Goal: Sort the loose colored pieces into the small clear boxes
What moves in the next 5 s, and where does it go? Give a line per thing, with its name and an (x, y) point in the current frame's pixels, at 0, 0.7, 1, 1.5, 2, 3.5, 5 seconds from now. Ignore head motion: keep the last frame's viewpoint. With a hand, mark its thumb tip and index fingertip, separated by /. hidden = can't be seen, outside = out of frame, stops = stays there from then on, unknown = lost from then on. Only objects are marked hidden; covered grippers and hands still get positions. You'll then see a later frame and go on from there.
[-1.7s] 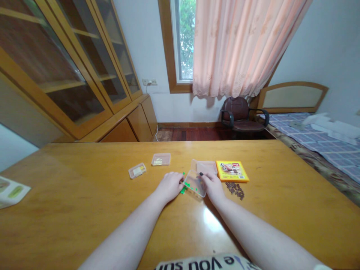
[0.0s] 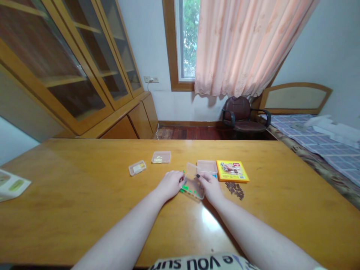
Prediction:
clear plastic box with hinged lid: (193, 186) (193, 186) (192, 185) (194, 185) (195, 184) (197, 180) (195, 182)
left hand: (185, 181)/(183, 183) (184, 180)/(182, 183) (185, 179)/(182, 182) (183, 181)/(182, 183) (183, 180)/(181, 182) (189, 193)/(192, 182) (183, 182)/(187, 170)

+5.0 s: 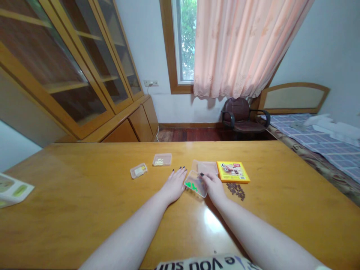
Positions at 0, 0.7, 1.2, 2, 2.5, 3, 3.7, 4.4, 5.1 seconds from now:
left hand: (184, 184)/(187, 172) (184, 186)/(181, 171) (187, 185)/(183, 171) (188, 185)/(184, 171) (188, 185)/(184, 171) (183, 180)/(185, 175) (183, 180)/(182, 180) stops

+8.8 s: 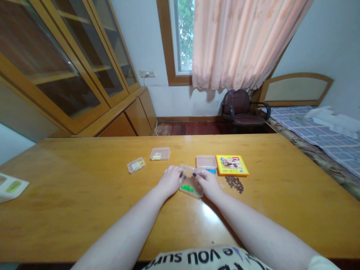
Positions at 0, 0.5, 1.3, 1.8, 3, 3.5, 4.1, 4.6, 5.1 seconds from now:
clear plastic box with hinged lid: (191, 184) (191, 184) (191, 184) (191, 184) (192, 183) (193, 181) (194, 177) stops
bunch of small green pieces: (183, 177) hidden hidden hidden (177, 180) (175, 177) (173, 173) (181, 176) (179, 174)
left hand: (184, 174)/(184, 176) (184, 175)/(184, 175) (184, 175)/(184, 176) (184, 175)/(185, 175) (176, 167)/(176, 168) (181, 169)/(182, 169) (186, 190)/(180, 172) (183, 179)/(178, 165) (177, 171)/(180, 168)
right hand: (195, 174)/(192, 176) (195, 175)/(193, 176) (195, 176)/(192, 176) (195, 177)/(192, 176) (196, 173)/(193, 174) (198, 171)/(195, 173) (200, 169)/(199, 172) stops

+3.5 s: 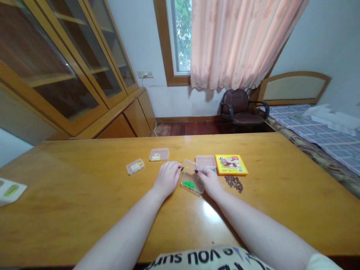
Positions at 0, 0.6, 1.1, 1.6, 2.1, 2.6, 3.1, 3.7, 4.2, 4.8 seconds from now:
bunch of small green pieces: (175, 177) (172, 173) (181, 177) (179, 174) (180, 174) (180, 175) (181, 176) (183, 176) (183, 180) (182, 180)
left hand: (181, 170)/(182, 169) (186, 190)/(180, 172) (183, 180)/(177, 165) (177, 171)/(180, 169) (178, 171)/(178, 172) (180, 168)/(182, 168) (181, 170)/(182, 169) (184, 177)/(183, 175) stops

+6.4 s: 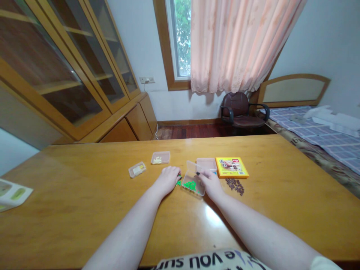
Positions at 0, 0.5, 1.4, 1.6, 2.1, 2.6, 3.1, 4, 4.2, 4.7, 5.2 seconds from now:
bunch of small green pieces: (179, 182) (179, 183) (177, 181) (177, 182) (178, 177) (180, 173) (180, 174) (179, 176) (179, 176) (178, 176) hidden
left hand: (180, 177)/(179, 176) (181, 176)/(180, 177) (178, 173)/(178, 171) (178, 186)/(173, 171) (186, 177)/(185, 166) (182, 176)/(183, 170) (178, 175)/(179, 174) (176, 175)/(176, 177) (177, 174)/(176, 177) (176, 169)/(177, 171) (182, 173)/(182, 174)

